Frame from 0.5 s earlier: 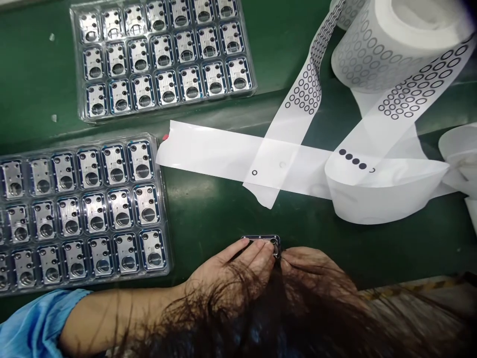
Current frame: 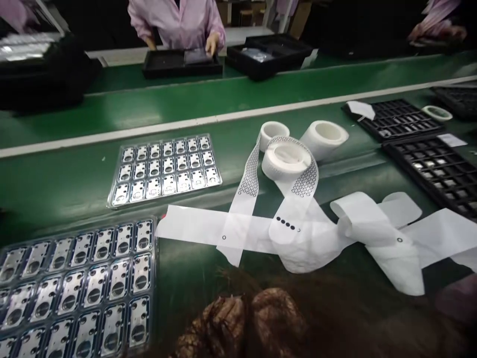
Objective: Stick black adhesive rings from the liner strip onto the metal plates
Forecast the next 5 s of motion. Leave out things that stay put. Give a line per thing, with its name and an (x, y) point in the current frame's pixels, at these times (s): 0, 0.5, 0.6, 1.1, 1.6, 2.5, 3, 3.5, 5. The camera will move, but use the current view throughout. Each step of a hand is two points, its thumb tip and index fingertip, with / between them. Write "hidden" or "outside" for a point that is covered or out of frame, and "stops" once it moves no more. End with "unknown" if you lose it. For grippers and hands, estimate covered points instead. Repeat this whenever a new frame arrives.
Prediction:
black tweezers: hidden (306, 223) (291, 204) (275, 202) stops

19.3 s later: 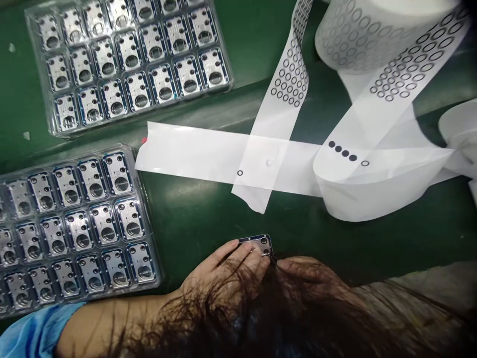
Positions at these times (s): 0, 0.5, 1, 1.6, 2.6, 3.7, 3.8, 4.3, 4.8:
metal plate with holes: (256, 248) (258, 254) (259, 258) (260, 262) hidden hidden hidden hidden hidden
wide liner strip with large rings: (375, 105) (375, 105) (375, 105) (382, 104) (375, 94) stops
left hand: (250, 284)/(263, 263) (258, 282)/(261, 264) (311, 192)/(323, 180) (365, 160)/(367, 139) outside outside outside outside outside

